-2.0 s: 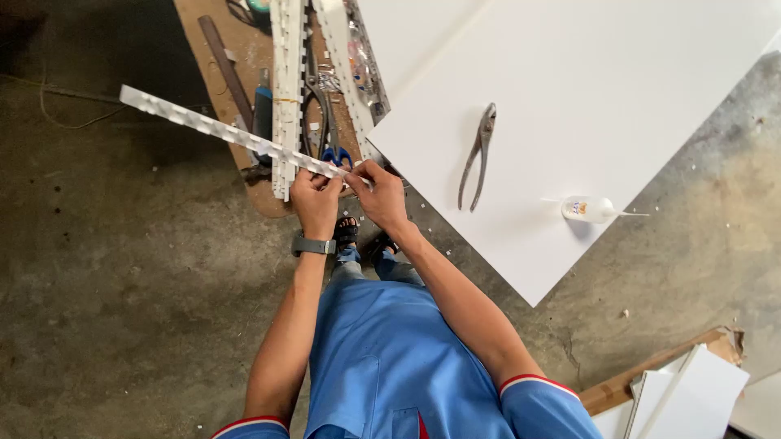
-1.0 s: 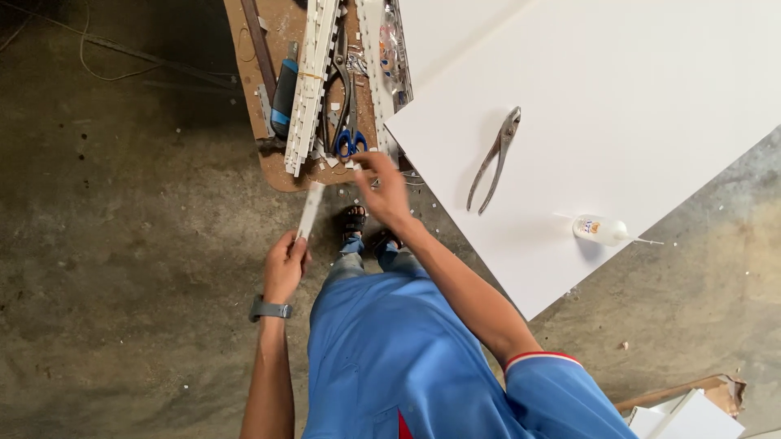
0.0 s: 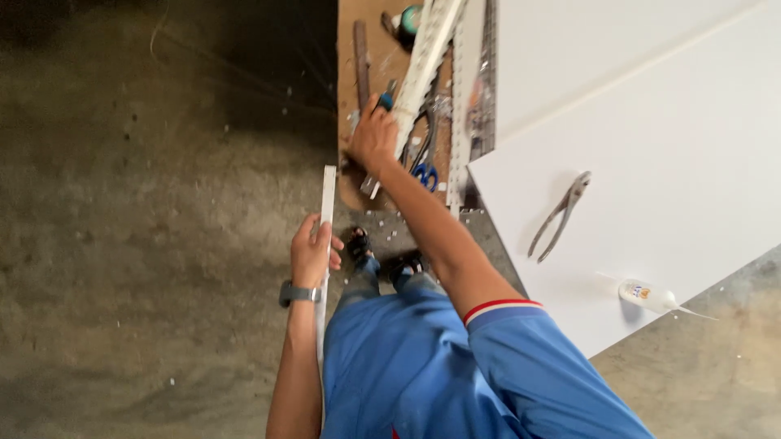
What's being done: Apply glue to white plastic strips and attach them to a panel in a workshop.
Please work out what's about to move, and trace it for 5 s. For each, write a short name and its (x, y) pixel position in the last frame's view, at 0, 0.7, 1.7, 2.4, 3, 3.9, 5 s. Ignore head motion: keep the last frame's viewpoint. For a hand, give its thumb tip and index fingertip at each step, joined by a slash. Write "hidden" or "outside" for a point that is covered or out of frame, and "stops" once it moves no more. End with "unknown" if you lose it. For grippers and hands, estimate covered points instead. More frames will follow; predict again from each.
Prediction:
long notched white plastic strip: (322, 280) (342, 261) (444, 234) (446, 227) stops
blue and black utility knife: (382, 110) (415, 173) (532, 219) (524, 199) (521, 198) (513, 200) (513, 202)
left hand: (327, 224)/(329, 217) (351, 228)/(358, 228) (462, 200)/(461, 202) (463, 201)/(467, 205) (460, 206)/(465, 209) (453, 206)/(459, 206) (454, 205)/(458, 200)
right hand: (344, 135)/(378, 94) (415, 183)/(402, 154) (507, 218)/(518, 201) (504, 201)/(499, 186) (506, 202)/(498, 187) (495, 207)/(494, 186) (497, 209)/(491, 191)

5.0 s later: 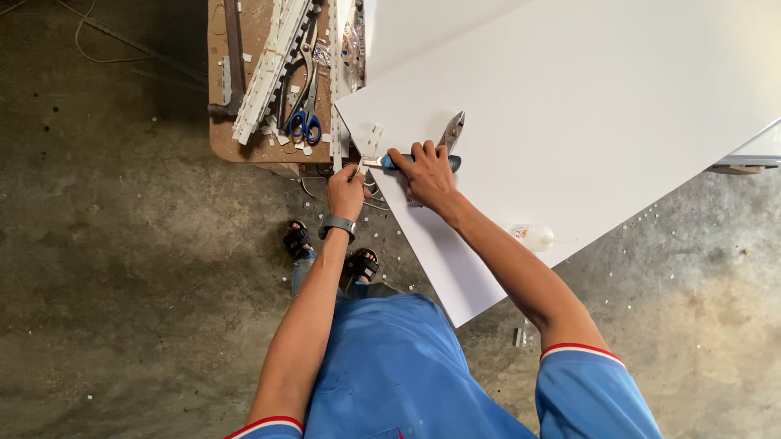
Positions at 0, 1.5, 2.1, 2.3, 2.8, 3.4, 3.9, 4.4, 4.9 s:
long notched white plastic strip: (353, 195) (354, 194) (357, 196) (358, 193) (344, 204) (309, 204) (339, 190) (226, 113) (283, 91)
blue and black utility knife: (412, 162) (411, 168) (408, 165) (407, 167) (432, 148) (405, 115) stops
left hand: (360, 173)/(367, 170) (356, 170)/(359, 163) (360, 170)/(365, 167) (363, 169)/(368, 167) (339, 167)/(347, 170) (283, 162)/(292, 165) (337, 165)/(339, 155) (280, 153)/(294, 163) (310, 158)/(307, 144)
right hand: (402, 173)/(389, 153) (397, 177)/(388, 152) (400, 174)/(384, 153) (394, 172)/(388, 150) (415, 144)/(418, 121) (387, 137)/(404, 113) (344, 235)/(350, 207) (329, 188)/(330, 151) (321, 177)/(324, 171)

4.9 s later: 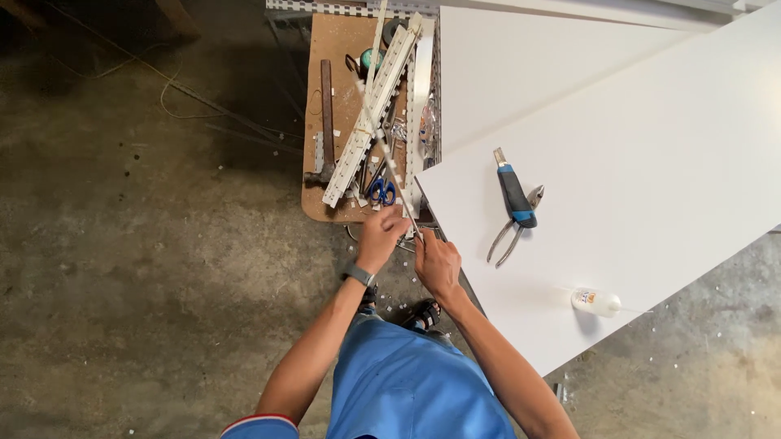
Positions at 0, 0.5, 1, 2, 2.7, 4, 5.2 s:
long notched white plastic strip: (388, 161) (363, 149) (370, 148) (376, 143) (375, 140) (380, 135) (382, 138)
translucent glue bottle with thin nozzle: (596, 302) (596, 302) (596, 302) (596, 302) (596, 302) (596, 302) (578, 305)
left hand: (407, 221)/(402, 207) (394, 183)/(396, 189) (395, 181)/(397, 186) (403, 186)/(402, 181) (399, 197)/(393, 183) (414, 192)/(405, 187) (395, 168)/(398, 180)
right hand: (418, 239)/(420, 234) (449, 233)/(459, 212) (443, 239)/(448, 221) (426, 228)/(442, 222) (412, 213)/(434, 205) (448, 266)/(450, 249) (556, 297)/(581, 296)

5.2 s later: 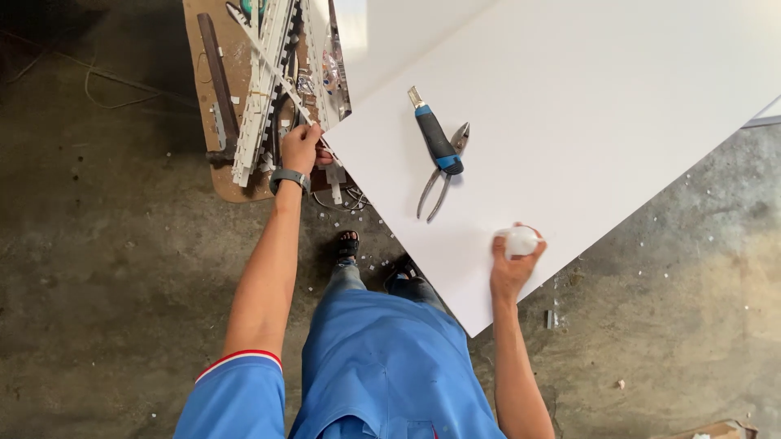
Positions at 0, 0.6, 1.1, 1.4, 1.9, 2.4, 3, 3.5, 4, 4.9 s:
translucent glue bottle with thin nozzle: (520, 241) (354, 214) (343, 205) (342, 203) (336, 202) (337, 201) (341, 208) (348, 212) (348, 213) (241, 50)
left hand: (314, 125)/(322, 137) (314, 131)/(317, 136) (315, 129)/(317, 134) (316, 129)/(319, 134) (315, 129)/(319, 135) (316, 130)/(318, 136) (314, 128)/(317, 134) (315, 127)/(316, 134) (314, 127)/(316, 132) (329, 140)/(334, 146)
right hand: (499, 236)/(526, 231) (349, 222)/(375, 204) (336, 212)/(366, 201) (335, 212)/(364, 200) (331, 211)/(356, 200) (331, 212)/(355, 200) (332, 218)/(359, 206) (338, 222)/(362, 211) (339, 222)/(361, 212) (233, 72)/(249, 32)

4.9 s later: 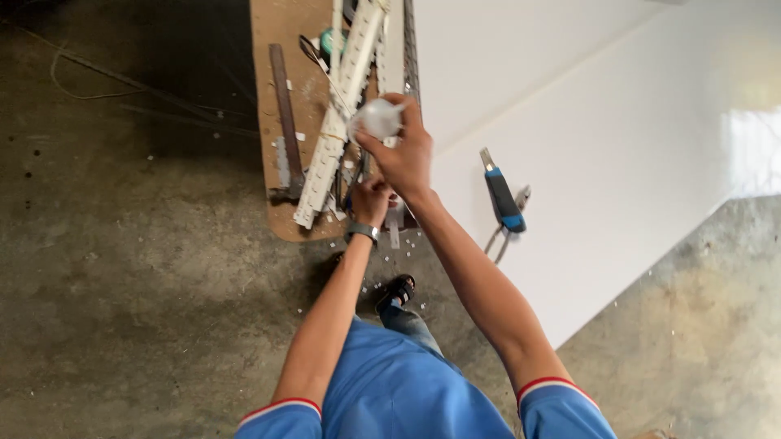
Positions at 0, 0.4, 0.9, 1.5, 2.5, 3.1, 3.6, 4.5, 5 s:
long notched white plastic strip: (356, 132) (359, 116) (362, 136) (369, 126) (373, 130) (382, 130) (397, 132) (393, 144) (405, 156)
translucent glue bottle with thin nozzle: (379, 118) (305, 86) (312, 88) (312, 88) (312, 88) (312, 88) (312, 88) (312, 88) hidden
left hand: (392, 179)/(395, 185) (395, 164)/(383, 158) (399, 171)/(387, 161) (398, 166)/(396, 177) (398, 171)/(391, 170) (420, 200)/(409, 183) (424, 201)/(415, 183) (411, 207)/(413, 200) (426, 229)/(431, 211)
right hand: (359, 134)/(385, 99) (303, 104)/(308, 69) (331, 112)/(350, 60) (418, 221)/(444, 200) (416, 209)/(442, 201) (426, 209)/(447, 204) (437, 214)/(454, 211) (459, 233)/(453, 202) (425, 191)/(457, 198)

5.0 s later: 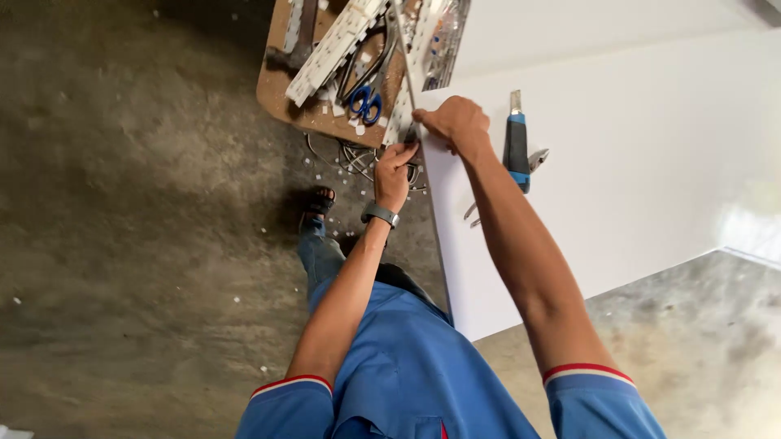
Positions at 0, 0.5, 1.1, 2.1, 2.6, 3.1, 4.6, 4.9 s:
long notched white plastic strip: (406, 67) (408, 63) (410, 67) (392, 33) stops
translucent glue bottle with thin nozzle: hidden hidden hidden outside (381, 33) (481, 91) (491, 99) (495, 96)
left hand: (405, 159)/(416, 141) (408, 161)/(414, 138) (394, 160)/(413, 143) outside (388, 51)/(373, 4) (451, 85)/(444, 47) (401, 81)/(400, 88) (401, 82)/(400, 90)
right hand: (415, 111)/(445, 133) (403, 120)/(439, 134) (472, 133)/(467, 138) (485, 287)/(498, 284) (438, 177)/(469, 150) (479, 114)/(490, 90) (495, 115)/(497, 98) (497, 110)/(499, 96)

